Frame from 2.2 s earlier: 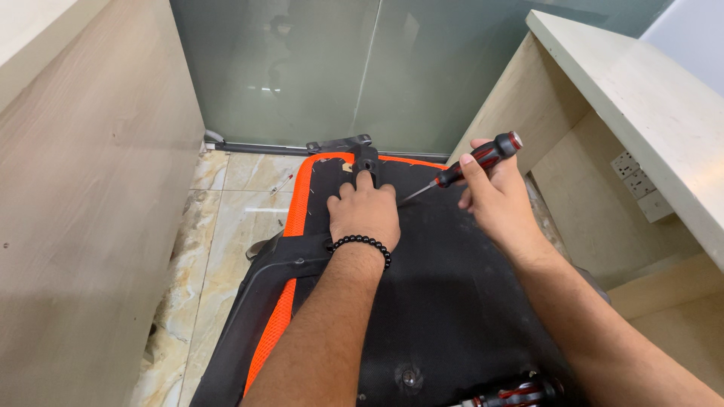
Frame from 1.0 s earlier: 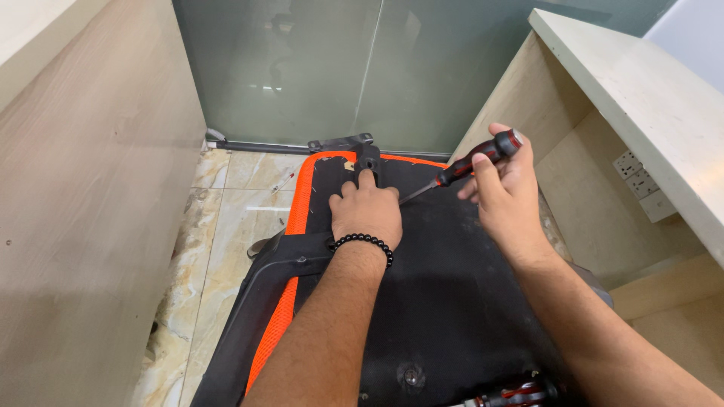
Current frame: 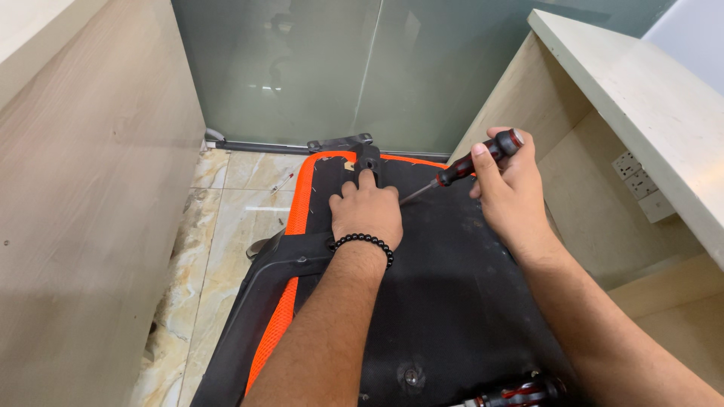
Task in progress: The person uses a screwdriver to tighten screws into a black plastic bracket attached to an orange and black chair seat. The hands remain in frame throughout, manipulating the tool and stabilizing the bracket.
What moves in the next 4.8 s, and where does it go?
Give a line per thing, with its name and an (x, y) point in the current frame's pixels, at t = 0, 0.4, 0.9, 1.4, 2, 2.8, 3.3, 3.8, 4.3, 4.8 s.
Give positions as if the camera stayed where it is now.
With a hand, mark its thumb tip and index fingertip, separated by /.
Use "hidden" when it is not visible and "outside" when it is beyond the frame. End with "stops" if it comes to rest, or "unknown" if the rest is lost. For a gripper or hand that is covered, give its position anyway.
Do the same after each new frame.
right hand: (481, 151)/(492, 134) (480, 158)/(496, 140) (486, 159)/(499, 137) (492, 167)/(497, 138) (481, 163)/(495, 141) (499, 166)/(503, 135) (499, 163)/(501, 132) (488, 154)/(495, 135) stops

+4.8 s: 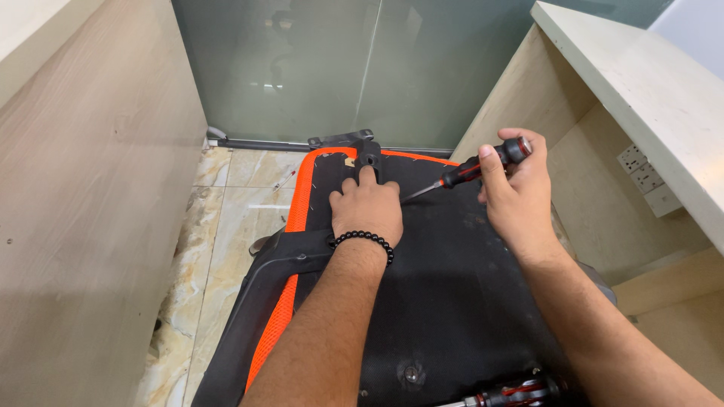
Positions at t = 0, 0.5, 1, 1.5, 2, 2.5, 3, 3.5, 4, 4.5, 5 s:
left hand: (385, 214)/(388, 201) (384, 213)/(386, 199) (385, 215)/(387, 204) (385, 215)/(386, 204) (386, 215)/(386, 205) (385, 215)/(387, 206) (385, 216)/(386, 205) (386, 215)/(388, 204) (386, 217)/(388, 204) (387, 212)/(382, 195) (376, 215)/(362, 189)
right hand: (486, 153)/(506, 137) (487, 154)/(504, 139) (495, 160)/(503, 133) (496, 160)/(500, 134) (489, 158)/(497, 135) (487, 159)/(499, 141) (483, 156)/(499, 143) (487, 154)/(496, 140) (493, 157)/(502, 138) (490, 159)/(499, 148) (485, 162)/(491, 151)

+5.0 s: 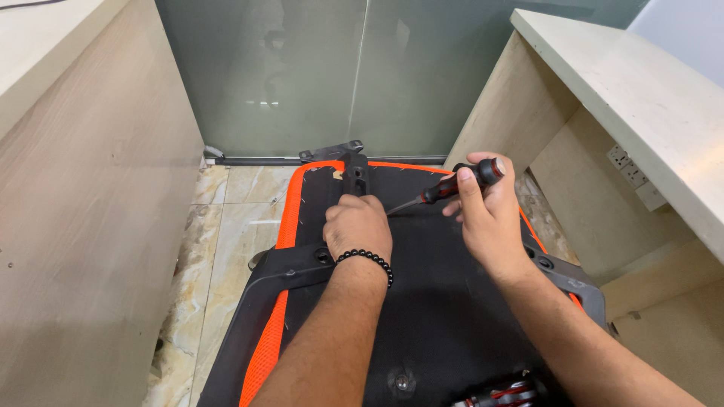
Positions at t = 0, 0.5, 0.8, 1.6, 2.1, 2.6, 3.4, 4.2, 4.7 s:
left hand: (366, 227)/(352, 202) (367, 230)/(357, 192) (380, 222)/(377, 210) (378, 224)/(371, 216) (375, 228)/(373, 213) stops
right hand: (467, 172)/(473, 160) (468, 170)/(472, 158) (476, 185)/(474, 156) (464, 165)/(481, 144) (467, 160)/(481, 148) (467, 159)/(475, 148) (462, 165)/(479, 150) (471, 164)/(474, 140) (466, 171)/(469, 148)

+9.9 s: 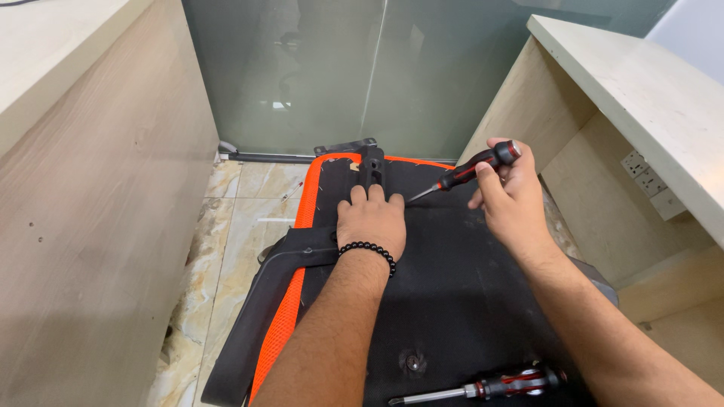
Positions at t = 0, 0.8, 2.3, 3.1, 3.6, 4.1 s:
right hand: (483, 164)/(494, 143) (478, 168)/(495, 151) (482, 177)/(492, 146) (473, 173)/(492, 144) (472, 174)/(494, 145) (485, 176)/(494, 141)

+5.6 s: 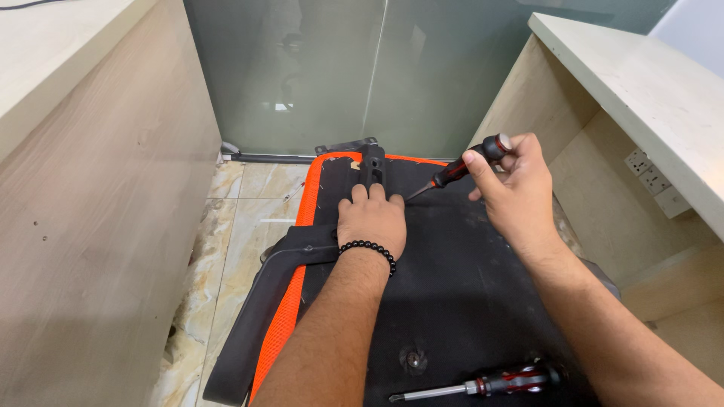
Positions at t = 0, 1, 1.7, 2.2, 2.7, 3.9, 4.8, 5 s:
black and red screwdriver: (456, 170) (460, 174) (470, 169) (523, 186) (550, 197) (543, 193) (545, 195) (540, 200)
left hand: (390, 219)/(388, 206) (391, 217)/(387, 208) (392, 218)/(388, 206) (389, 221)/(391, 208) (393, 222)/(393, 209) (394, 224)/(393, 207) (451, 243)/(447, 227) (454, 243)/(449, 226)
right hand: (471, 151)/(495, 149) (482, 163)/(486, 144) (483, 159)/(502, 137) (542, 174)/(561, 157) (565, 183)/(589, 167) (569, 191)/(581, 163) (564, 193)/(579, 174) (552, 189)/(579, 176)

